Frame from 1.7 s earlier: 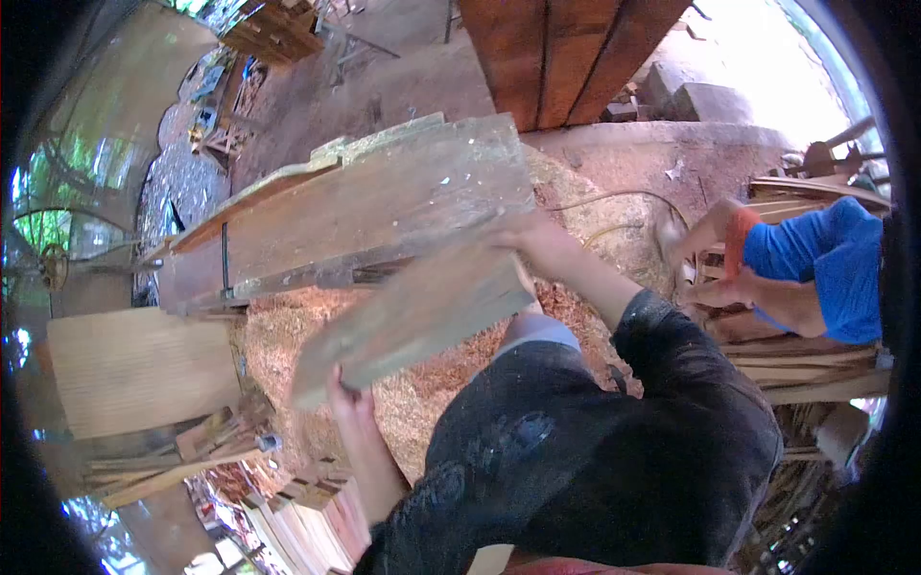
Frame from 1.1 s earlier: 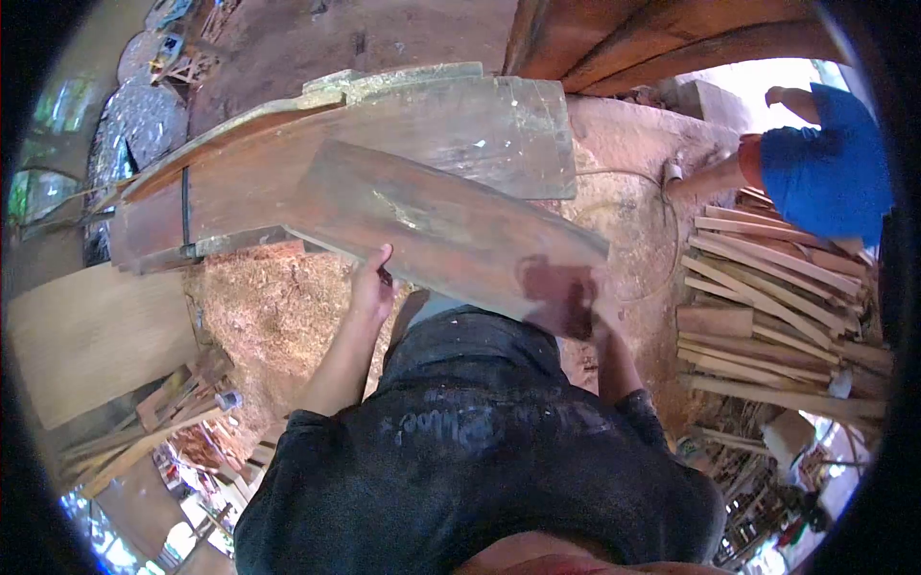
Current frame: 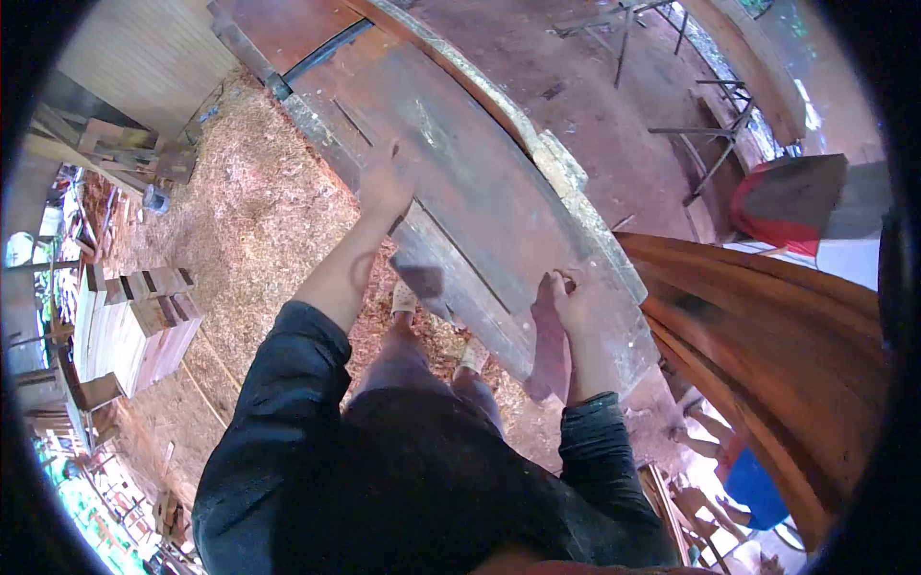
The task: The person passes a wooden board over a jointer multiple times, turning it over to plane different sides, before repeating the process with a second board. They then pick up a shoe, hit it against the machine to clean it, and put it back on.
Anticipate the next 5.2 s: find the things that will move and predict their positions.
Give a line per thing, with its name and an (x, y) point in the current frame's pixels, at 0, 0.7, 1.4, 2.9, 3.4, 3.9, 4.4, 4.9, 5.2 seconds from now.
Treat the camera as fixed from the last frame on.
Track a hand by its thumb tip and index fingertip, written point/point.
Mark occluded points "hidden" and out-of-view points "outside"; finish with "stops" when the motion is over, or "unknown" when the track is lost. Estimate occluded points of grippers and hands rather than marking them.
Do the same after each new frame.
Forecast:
thick wooden board: (463, 184) (423, 134) (387, 98) hidden hidden (263, 24) (213, 13) (234, 15) (237, 41)
left hand: (413, 160)/(395, 145) (393, 97)/(376, 83) (350, 61)/(343, 50) unknown
right hand: (546, 281)/(562, 275) (482, 194)/(496, 160) (425, 131)/(438, 103) unknown

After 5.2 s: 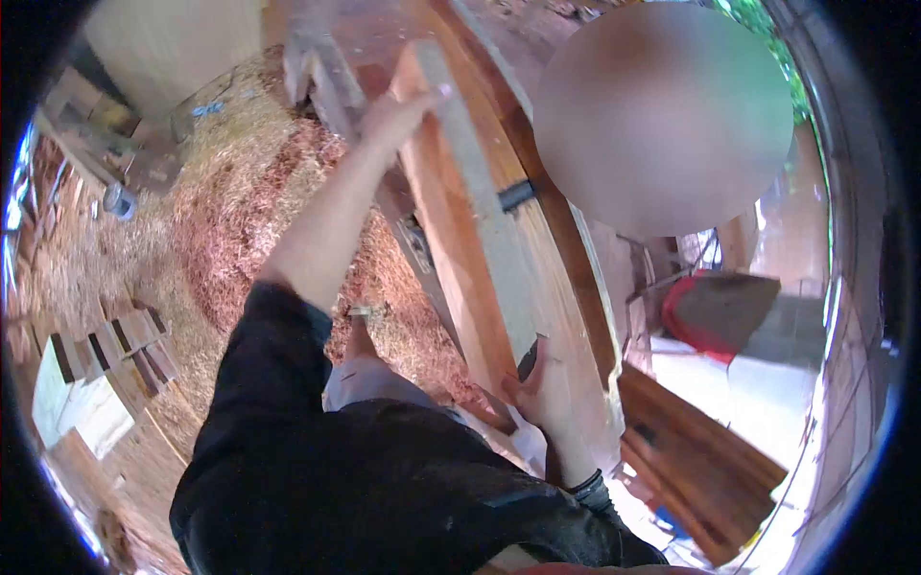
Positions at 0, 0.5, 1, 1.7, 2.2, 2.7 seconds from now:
thick wooden board: (472, 223) (559, 427) (553, 436) (566, 357) (566, 358) (548, 317)
left hand: (442, 96)/(401, 101) (527, 410)/(523, 387) (518, 424)/(501, 425) (519, 319)/(502, 302) (554, 340)/(553, 322) (524, 286)/(525, 268)
right hand: (508, 382)/(535, 342) (584, 482)/(593, 464) (578, 488)/(572, 488) (574, 447)/(591, 430) (591, 420)/(600, 402) (581, 384)/(598, 363)

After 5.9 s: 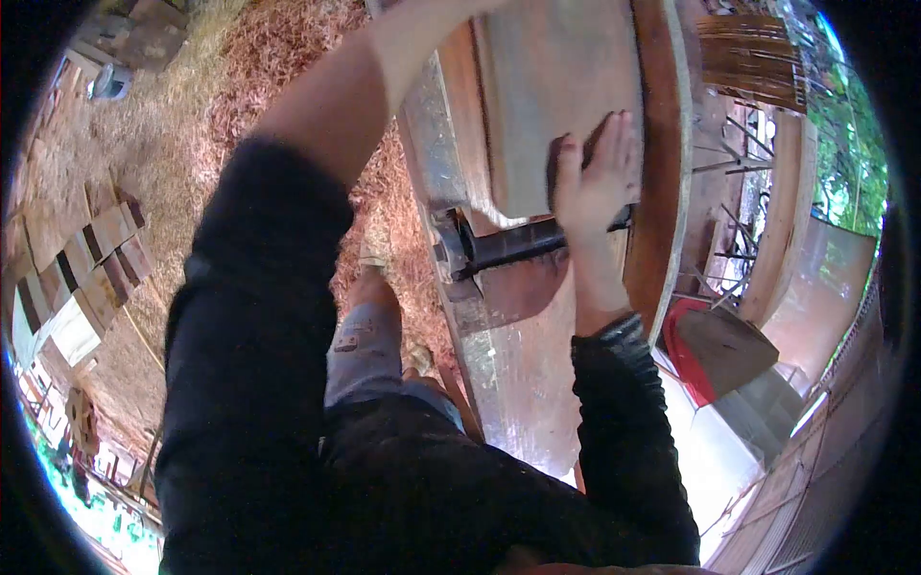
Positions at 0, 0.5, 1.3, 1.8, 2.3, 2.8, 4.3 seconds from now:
thick wooden board: (554, 57) outside (588, 279) (530, 472) (508, 443) (562, 428) (569, 392)
left hand: outside (342, 113)/(339, 104) (572, 154)/(459, 76) (552, 448)/(544, 423) (466, 432)/(456, 423) (543, 411)/(528, 394) (583, 356)/(589, 329)
right hand: (557, 140)/(609, 114) (437, 121)/(467, 94) (521, 478)/(567, 455) (521, 507)/(540, 496) (485, 487)/(508, 487) (522, 472)/(554, 466) (561, 437)/(583, 424)

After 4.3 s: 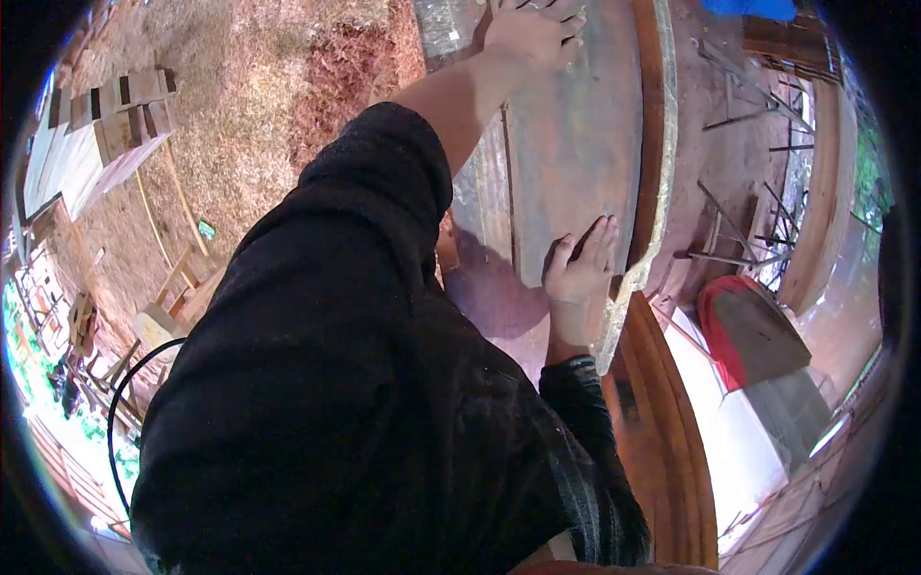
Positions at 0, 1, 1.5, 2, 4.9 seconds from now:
thick wooden board: (573, 122) (578, 81) (584, 41) (585, 9) hidden
left hand: (575, 43)/(577, 18) outside outside outside unknown
right hand: (572, 239)/(606, 220) (577, 184)/(620, 167) (578, 137)/(624, 125) (578, 90)/(620, 80) unknown

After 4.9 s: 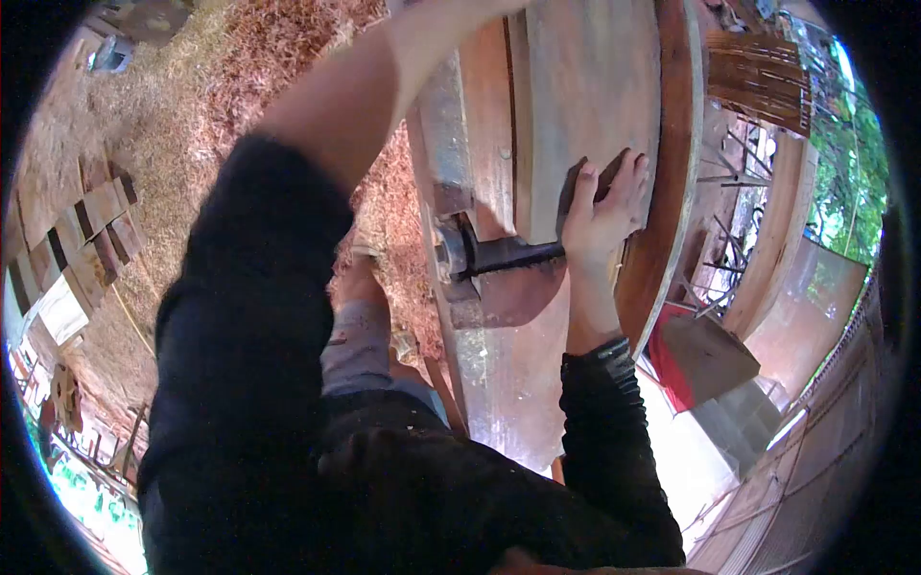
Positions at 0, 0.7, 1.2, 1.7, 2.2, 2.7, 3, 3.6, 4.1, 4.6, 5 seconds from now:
thick wooden board: hidden outside (546, 241) (467, 421) (531, 425) (525, 402) (522, 438) (523, 476) (544, 500) (586, 565) (581, 487)

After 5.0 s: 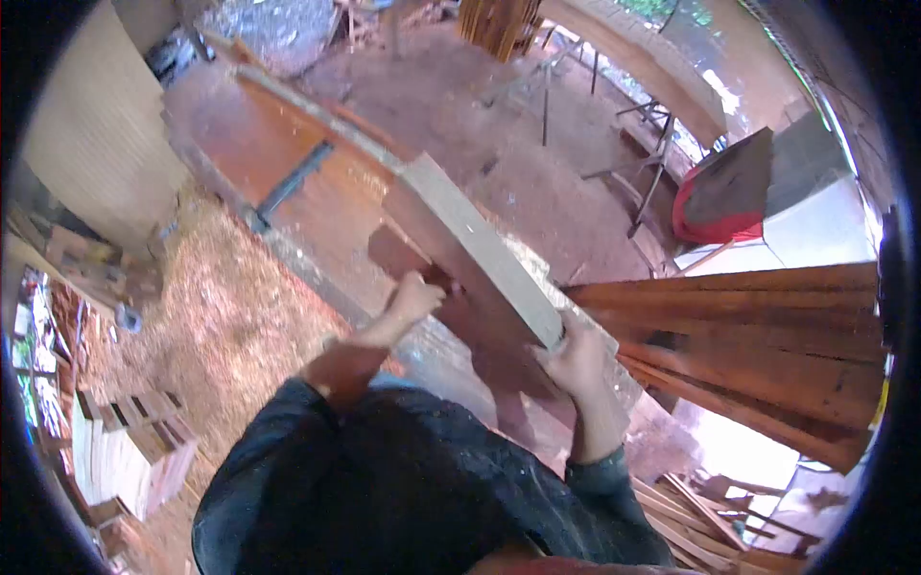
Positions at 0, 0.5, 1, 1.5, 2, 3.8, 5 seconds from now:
thick wooden board: (472, 266) (473, 285) (497, 289) (436, 203) (402, 174) (319, 113) (372, 151)
left hand: (456, 295)/(454, 277) (462, 295)/(461, 301) (466, 257)/(464, 264) (400, 163)/(403, 175) (351, 130)/(350, 143) (281, 81)/(288, 95) (354, 125)/(342, 137)
right hand: (536, 347)/(555, 311) (543, 359)/(557, 319) (578, 377)/(599, 357) (525, 285)/(541, 252) (466, 237)/(484, 205) (361, 151)/(372, 131) (452, 224)/(468, 199)

